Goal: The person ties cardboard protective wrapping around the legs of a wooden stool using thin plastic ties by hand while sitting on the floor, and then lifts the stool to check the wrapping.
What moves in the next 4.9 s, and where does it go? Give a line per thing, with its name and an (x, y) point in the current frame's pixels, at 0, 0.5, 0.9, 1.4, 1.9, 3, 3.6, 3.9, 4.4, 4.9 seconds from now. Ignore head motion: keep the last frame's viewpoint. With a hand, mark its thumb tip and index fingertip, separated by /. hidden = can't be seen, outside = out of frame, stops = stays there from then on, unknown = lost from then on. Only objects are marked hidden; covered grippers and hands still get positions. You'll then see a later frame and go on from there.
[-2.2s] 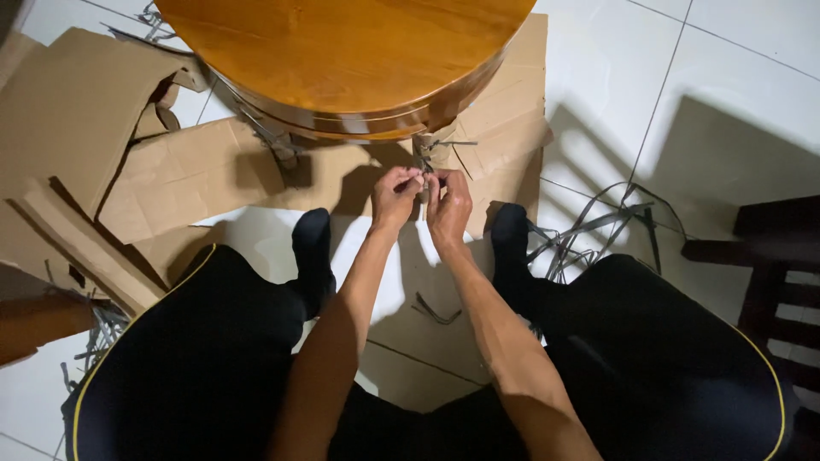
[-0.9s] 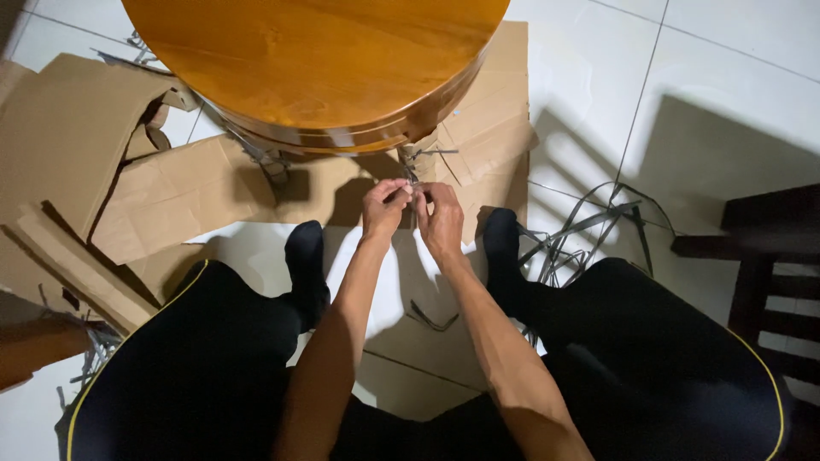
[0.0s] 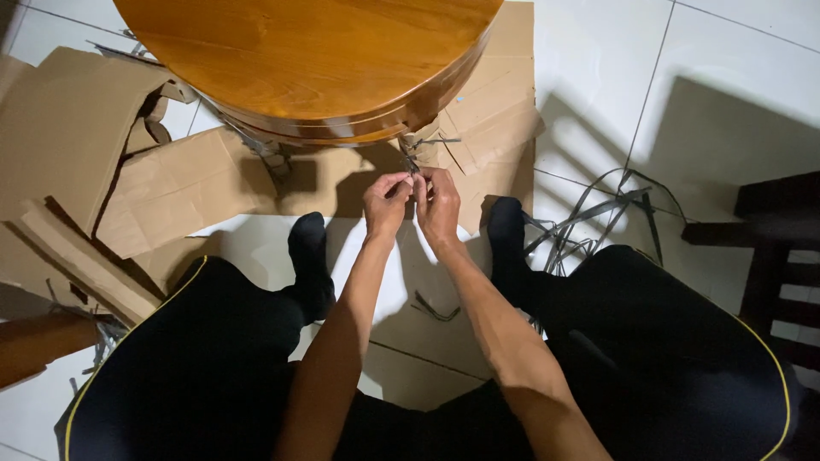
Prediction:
round wooden stool: (314, 65) (314, 65) (314, 65) (314, 65) (314, 65) (314, 65) (314, 65) (314, 65) (314, 65) (360, 41)
thin grey plastic tie: (414, 173) (411, 171) (412, 168) (412, 164) (412, 165) (409, 177) (397, 162) stops
left hand: (409, 182)/(405, 175) (410, 182)/(408, 175) (405, 188)/(410, 174) (410, 176)/(407, 170) (407, 176)/(406, 169) (406, 169)/(403, 164) (421, 238)/(418, 237) (489, 294)/(504, 297) unknown
right hand: (417, 175)/(417, 177) (415, 179)/(408, 175) (410, 178)/(408, 173) (415, 172)/(412, 171) (419, 175)/(425, 166) (420, 190)/(414, 191) (436, 250)/(437, 250) (473, 163)/(470, 165) (495, 61)/(489, 48) outside

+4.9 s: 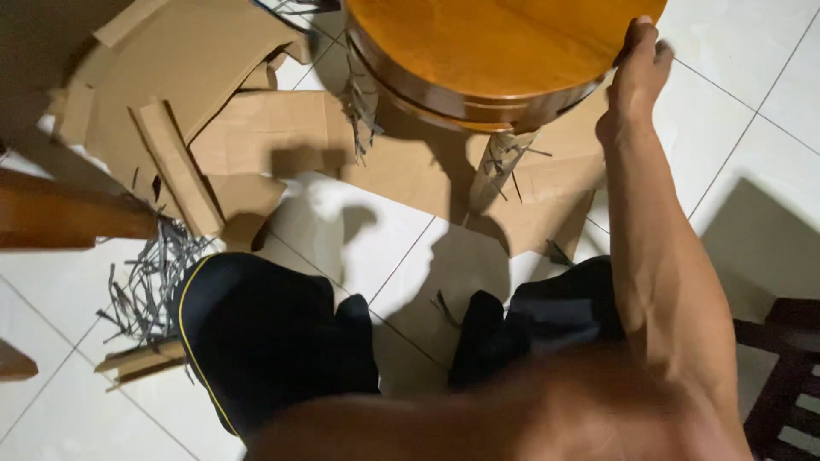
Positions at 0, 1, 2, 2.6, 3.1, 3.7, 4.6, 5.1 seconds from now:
round wooden stool: (493, 54) (473, 36) (485, 37) (469, 40) stops
left hand: outside/(737, 340) (435, 54)/(375, 4) (432, 31)/outside (383, 167)/(388, 135) (308, 243)/(304, 221) (213, 238)/(213, 237) (174, 250)/(170, 259) (176, 247)/(178, 259)
right hand: (649, 25)/(639, 33) (628, 20)/(603, 29) (626, 18)/(593, 23) (585, 36)/outside (400, 89)/(421, 69) (340, 209)/(344, 194) (393, 237)/(396, 215) (384, 228)/(386, 211)

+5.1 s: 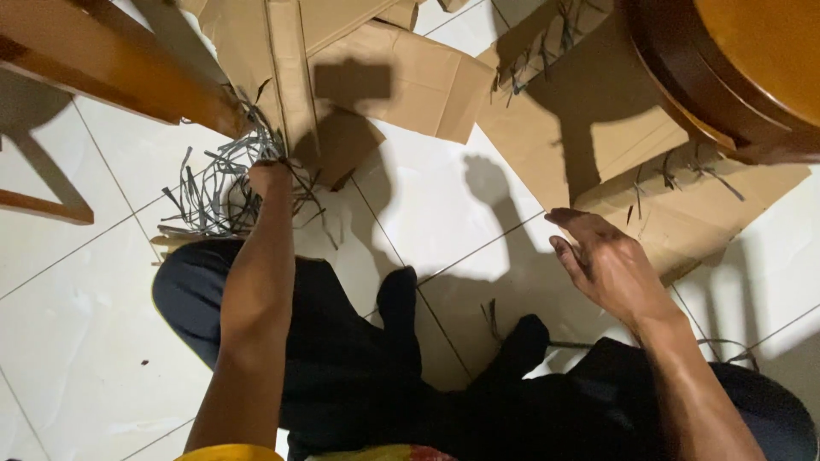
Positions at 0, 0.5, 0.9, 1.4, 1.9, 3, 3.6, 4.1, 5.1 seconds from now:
thin grey plastic tie: (295, 179) (412, 113) (653, 200) (692, 176) (788, 266) outside (799, 259) (637, 221) (586, 217)
left hand: (280, 158)/(278, 170) (408, 139)/(435, 134) (643, 170)/(635, 177) (642, 82)/(648, 76) (685, 192)/(692, 186) (591, 135)/(596, 144) (553, 211)/(557, 200) (586, 213)/(573, 179) (580, 217)/(558, 205)
right hand: (556, 242)/(556, 222) (605, 240)/(606, 212) (681, 230)/(662, 243) (747, 244)/(723, 248) (815, 287)/(781, 293) outside (790, 284)/(780, 281) (638, 243)/(633, 238) (578, 211)/(611, 203)

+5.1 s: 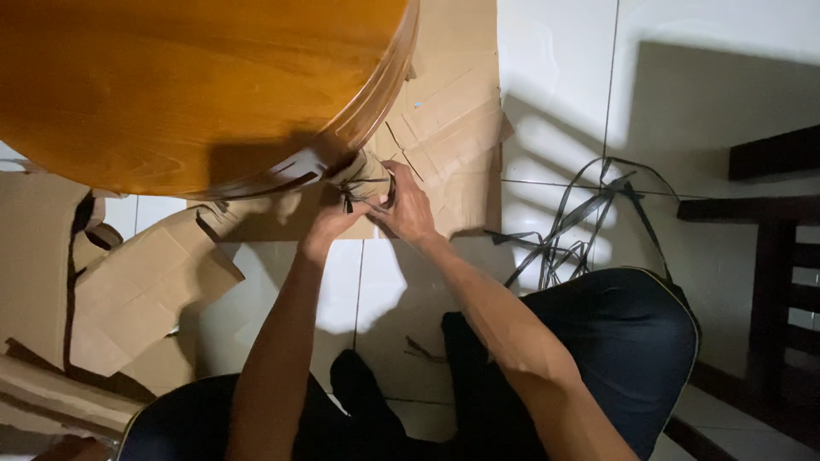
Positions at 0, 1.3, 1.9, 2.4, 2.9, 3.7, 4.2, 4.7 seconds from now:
thin grey plastic tie: (382, 195) (394, 181) (389, 205) (382, 207) (380, 194) (374, 210) (368, 194) (370, 194)
left hand: (374, 204)/(361, 199) (410, 187)/(386, 186) (408, 194)/(389, 180) (396, 184)/(393, 180) (388, 196)/(385, 189) (358, 197)/(363, 201) (363, 186)/(359, 183) (346, 198)/(352, 195)
right hand: (363, 207)/(383, 164) (407, 192)/(395, 175) (400, 180)/(380, 170) (398, 188)/(384, 159) (375, 196)/(380, 159) (370, 207)/(376, 181) (377, 194)/(384, 159) (400, 190)/(394, 194)

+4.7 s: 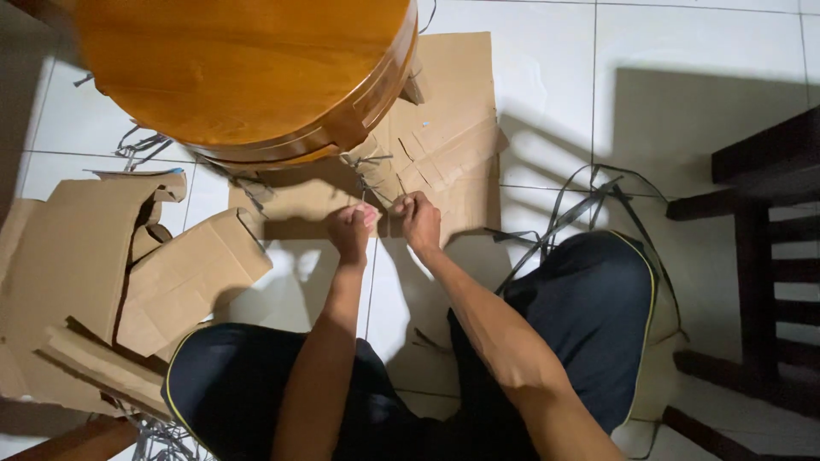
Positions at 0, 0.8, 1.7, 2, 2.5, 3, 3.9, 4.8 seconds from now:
thin grey plastic tie: (382, 205) (383, 207) (389, 209) (387, 202) (392, 198) (393, 203) (398, 192) (395, 201)
left hand: (362, 209)/(367, 207) (387, 228)/(391, 228) (382, 212)/(384, 212) (375, 208)/(367, 208) (387, 201)/(386, 204) (389, 212)/(386, 209) (370, 202)/(368, 204) (392, 203)/(383, 208)
right hand: (407, 199)/(402, 203) (390, 208)/(383, 208) (392, 215)/(392, 214) (391, 204)/(391, 207) (392, 211)/(393, 204) (391, 213)/(395, 202) (413, 201)/(414, 199) (414, 199)/(414, 195)

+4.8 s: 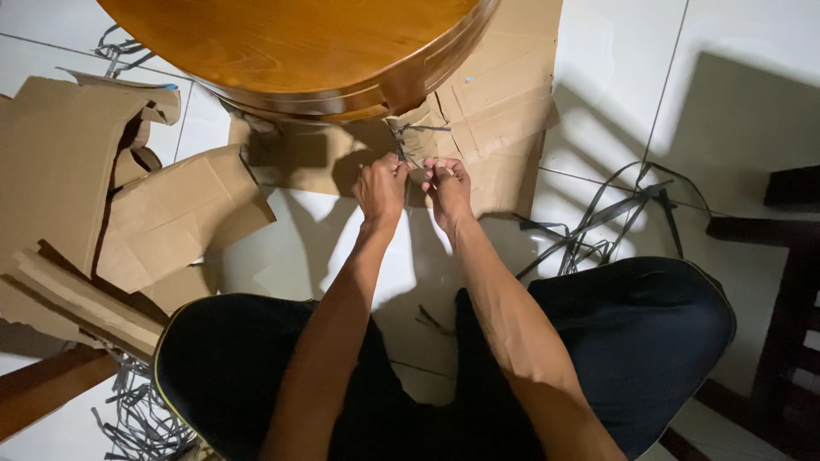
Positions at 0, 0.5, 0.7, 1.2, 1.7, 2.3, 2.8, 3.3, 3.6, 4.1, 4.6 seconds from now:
left hand: (409, 164)/(398, 168) (404, 161)/(404, 160) (408, 160)/(406, 161) (418, 164)/(414, 162) (417, 164)/(410, 163) (415, 168)/(411, 163) (412, 167)/(408, 164) (411, 165)/(406, 163) (401, 167)/(400, 158) (412, 171)/(409, 165) (405, 166)/(402, 163)
right hand: (438, 164)/(439, 160) (417, 176)/(416, 176) (413, 183)/(413, 183) (418, 178)/(421, 178) (421, 174)/(424, 175) (419, 163)/(419, 163) (413, 169)/(413, 167) (407, 171)/(410, 163) (413, 163)/(410, 163) (415, 161)/(412, 169) (430, 155)/(423, 165)

